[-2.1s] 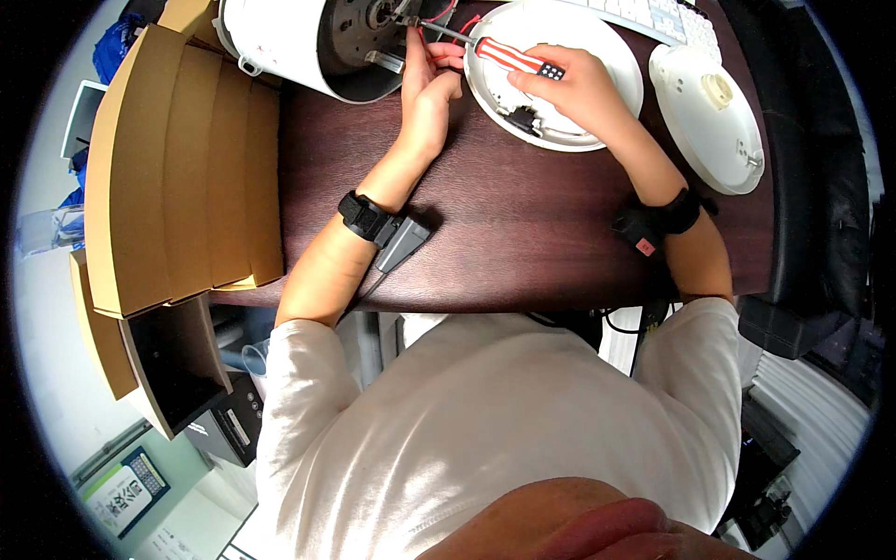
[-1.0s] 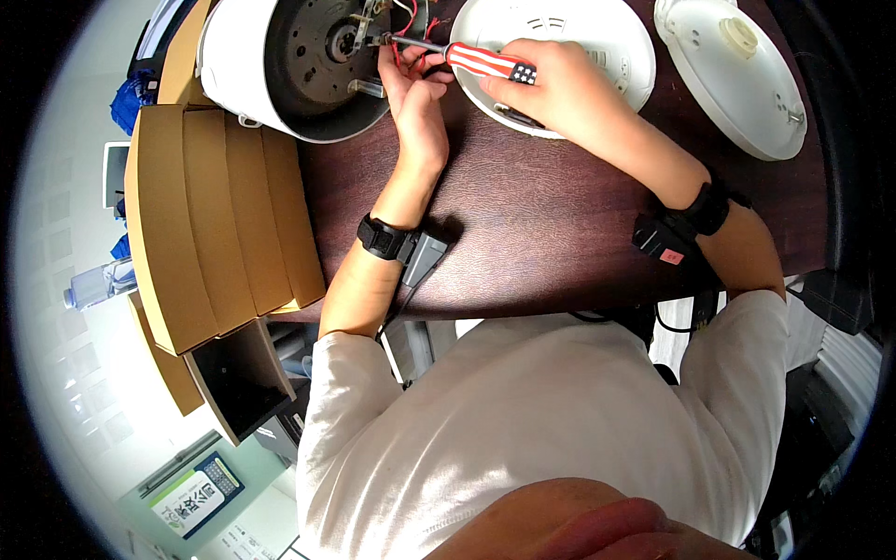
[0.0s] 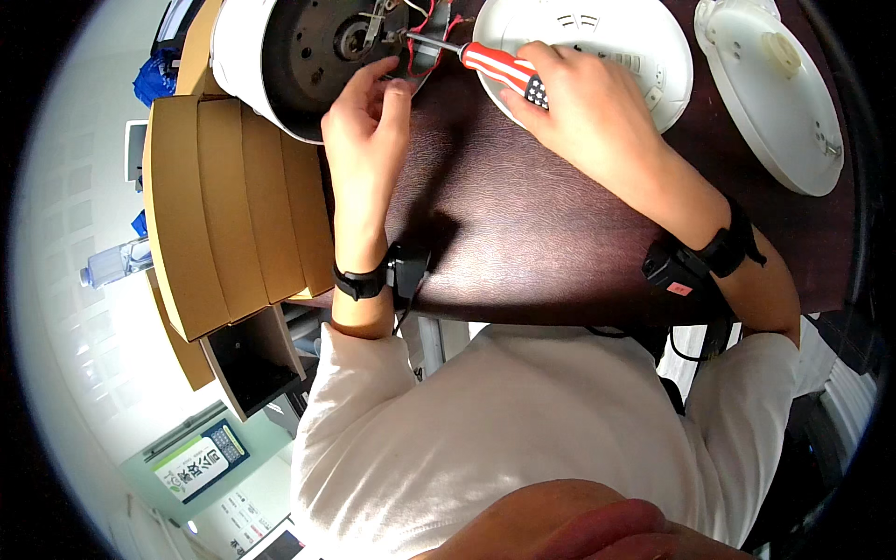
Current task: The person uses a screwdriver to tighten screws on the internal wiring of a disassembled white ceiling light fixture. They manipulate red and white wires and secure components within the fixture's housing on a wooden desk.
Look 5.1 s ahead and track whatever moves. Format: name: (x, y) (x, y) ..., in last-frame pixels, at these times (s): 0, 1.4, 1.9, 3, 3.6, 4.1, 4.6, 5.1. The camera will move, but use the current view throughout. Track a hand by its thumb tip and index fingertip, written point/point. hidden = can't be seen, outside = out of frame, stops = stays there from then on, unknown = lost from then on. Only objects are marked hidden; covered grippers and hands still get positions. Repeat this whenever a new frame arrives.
screwdriver with stars-and-stripes handle: (483, 59) (482, 59) (479, 57) (607, 46) (557, 47) (604, 40) (603, 57) (602, 63)
red wire: (420, 70) (420, 66) (418, 71) (457, 91) (475, 82) (474, 80) (466, 65) (474, 75)
left hand: (401, 86)/(394, 61) (395, 71)/(389, 33) (401, 76)/(388, 44) (422, 68)/(441, 54) (436, 72)/(463, 58) (461, 85)/(472, 52) (461, 75)/(464, 53) (468, 87)/(465, 74)
right hand: (514, 92)/(536, 73) (492, 89)/(497, 89) (495, 88)/(508, 85) (625, 86)/(634, 72) (581, 80)/(571, 87) (614, 84)/(619, 60) (615, 105)/(618, 79) (617, 113)/(622, 82)

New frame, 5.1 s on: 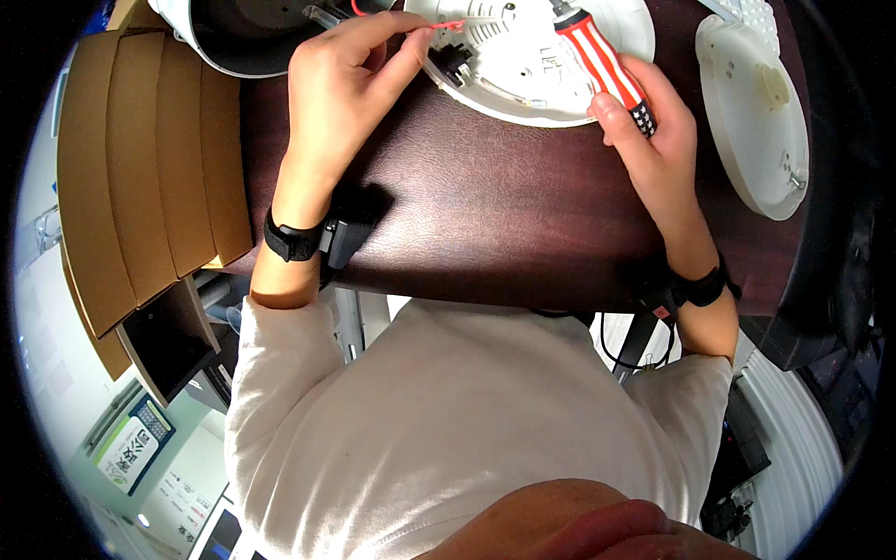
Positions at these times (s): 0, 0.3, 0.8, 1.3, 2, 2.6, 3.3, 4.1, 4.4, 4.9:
screwdriver with stars-and-stripes handle: (588, 43) (585, 45) (585, 47) (585, 51) (591, 58) (645, 54) (632, 49) (587, 31) (505, 82) (505, 82)
red wire: (435, 27) (443, 30) (454, 46) (455, 46) (421, 40) (432, 28) (454, 13) (430, 27) (457, 16) (471, 35)
left hand: (426, 38)/(426, 24) (427, 33)/(431, 19) (427, 50)/(454, 34) (446, 48)/(461, 40) (465, 45)/(444, 33) (473, 33)/(458, 20) (474, 25)/(459, 16) (471, 30)/(446, 25) (466, 24)/(460, 14) (468, 31)/(469, 24)
right hand: (592, 98)/(602, 67) (590, 98)/(599, 67) (585, 99)/(597, 66) (579, 100)/(591, 67) (578, 99)/(589, 72) (625, 75)/(652, 55) (626, 76)/(649, 62) (608, 41)/(634, 20) (476, 41)/(489, 27) (479, 33)/(498, 27)

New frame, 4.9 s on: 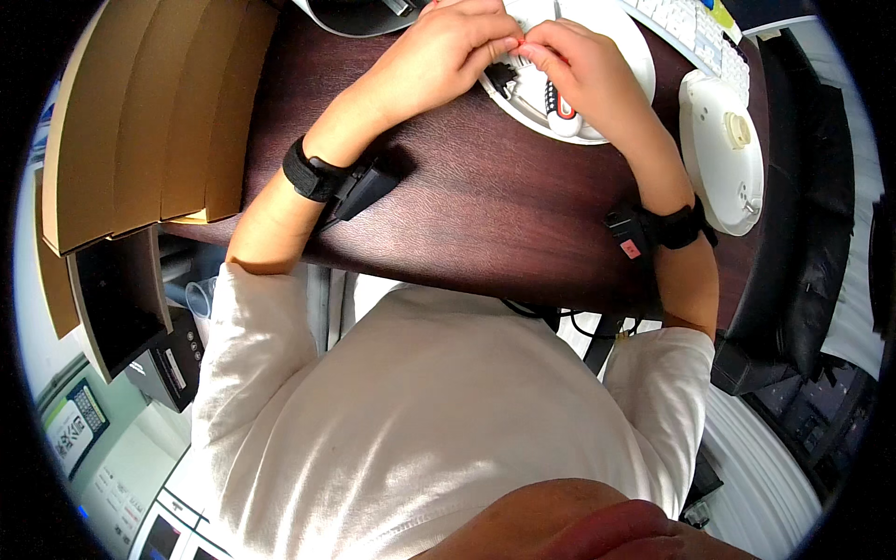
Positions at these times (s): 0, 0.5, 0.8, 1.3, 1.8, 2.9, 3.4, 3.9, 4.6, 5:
screwdriver with stars-and-stripes handle: (561, 92) (561, 92) (561, 92) (561, 92) (561, 92) (597, 66) (617, 68) (650, 72) (651, 86) (650, 87)
red wire: (515, 48) (514, 37) (515, 42) (520, 51) (519, 56) (505, 56) (495, 51) (491, 42) (497, 45) (491, 49)
left hand: (517, 43)/(516, 38) (498, 40)/(520, 30) (490, 43)/(515, 32) (511, 52)/(508, 43) (509, 58)/(506, 48) (527, 71)/(500, 55) (509, 67)/(487, 49) (524, 49)/(511, 35) (503, 48)/(502, 39) (497, 48)/(501, 39)
right hand: (522, 48)/(534, 48) (535, 53)/(539, 46) (542, 54)/(540, 45) (536, 64)/(537, 65) (529, 62)/(540, 61) (576, 81)/(597, 84) (593, 84)/(616, 86) (632, 68)/(651, 71) (665, 103)/(677, 88) (669, 107)/(670, 89)

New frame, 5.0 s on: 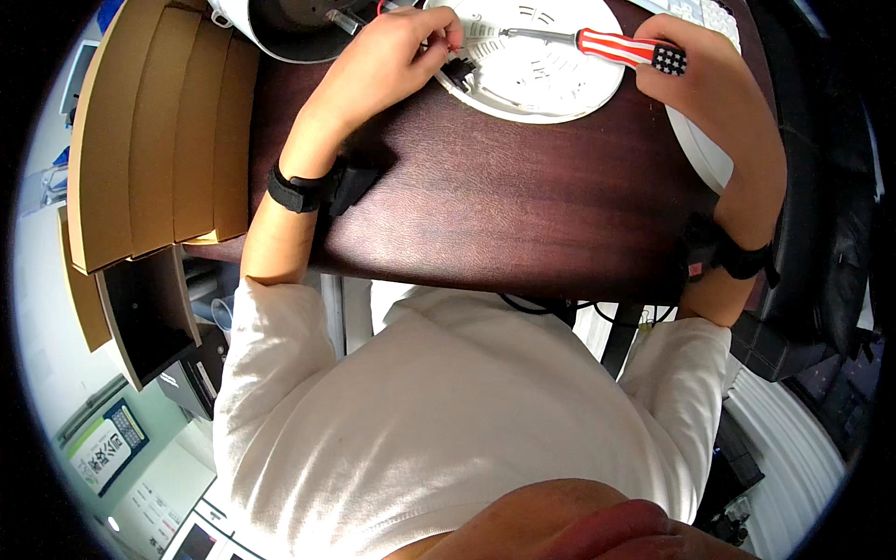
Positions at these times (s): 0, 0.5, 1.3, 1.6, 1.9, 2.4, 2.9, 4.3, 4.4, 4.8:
screwdriver with stars-and-stripes handle: (601, 45) (580, 45) (571, 47) (568, 50) (561, 51) (614, 63) (582, 111) (574, 109) (571, 108) (562, 102)
red wire: (451, 46) (445, 35) (438, 37) (438, 38) (429, 41) (430, 44) hidden hidden hidden hidden
left hand: (456, 44)/(459, 34) (466, 48)/(458, 38) (462, 50)/(457, 35) (459, 47)/(459, 30) (453, 47)/(454, 29) (464, 54)/(462, 45) (474, 52)/(472, 42) (485, 58)/(492, 53) (486, 56)/(494, 51) (473, 49)/(479, 36)
right hand: (642, 67)/(640, 49) (631, 73)/(631, 46) (628, 73)/(625, 47) (620, 70)/(617, 52) (605, 63)/(603, 61) (647, 91)/(641, 83) (616, 140)/(619, 121) (601, 136)/(608, 117) (600, 135)/(606, 118) (590, 131)/(597, 113)

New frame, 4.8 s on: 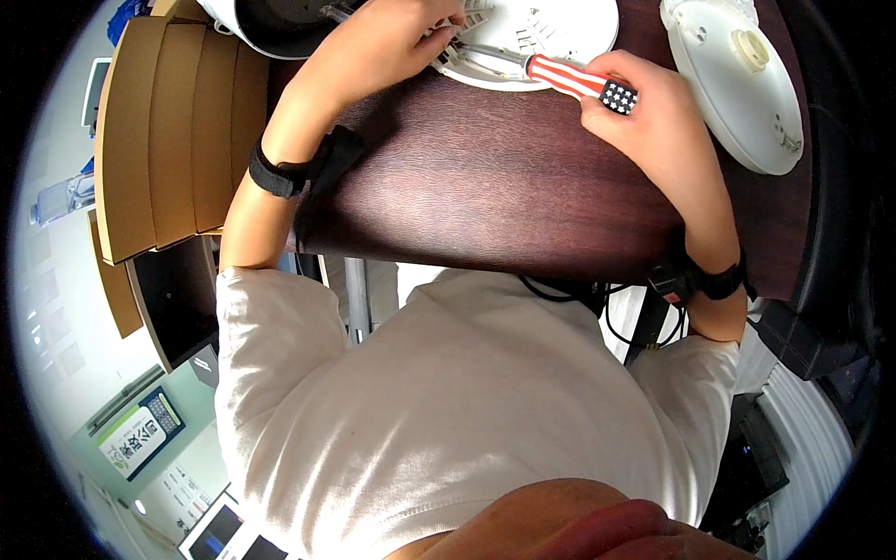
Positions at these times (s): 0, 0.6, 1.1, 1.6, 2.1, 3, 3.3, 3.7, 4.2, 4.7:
screwdriver with stars-and-stripes handle: (550, 71) (550, 65) (558, 58) (579, 57) (590, 60) (592, 54) (602, 39) (573, 40) (561, 23) (620, 49)
red wire: hidden (450, 41) (449, 36) (439, 24) (436, 19) (442, 11) (448, 16) outside outside outside
left hand: (458, 29)/(463, 16) (443, 30)/(435, 23) (448, 25)/(444, 19) (440, 10)/(438, 17) (435, 9)/(433, 15) (437, 12)/(433, 7) (447, 18)/(441, 13) (454, 7)/(451, 2) (449, 0)/outside outside
right hand: (586, 101)/(594, 81) (592, 92)/(596, 68) (608, 88)/(599, 50) (621, 80)/(613, 52) (630, 78)/(617, 61) (630, 73)/(618, 58) (637, 67)/(631, 53) (601, 72)/(611, 47) (583, 33)/(588, 16) outside

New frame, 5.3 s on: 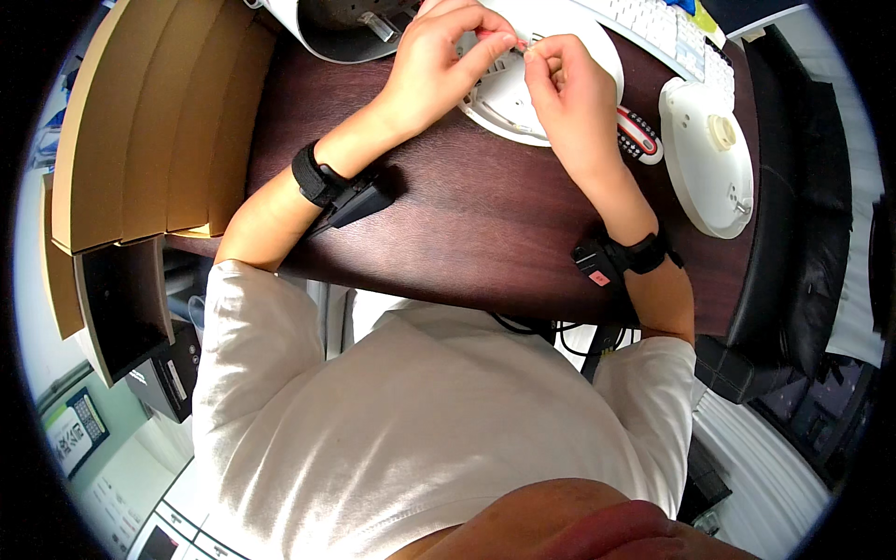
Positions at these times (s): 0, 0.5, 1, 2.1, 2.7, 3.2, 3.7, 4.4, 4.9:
screwdriver with stars-and-stripes handle: (624, 126) (605, 111) (586, 96) (624, 125) (603, 126) (596, 132) (607, 137) (581, 132) (576, 135)
right hand: (525, 57)/(535, 61) (537, 64)/(553, 51) (604, 130)/(625, 111) (635, 162)/(651, 138) (610, 163)/(615, 157) (604, 167)/(601, 163) (619, 166)/(618, 167) (609, 157)/(582, 174) (603, 162)/(579, 186)

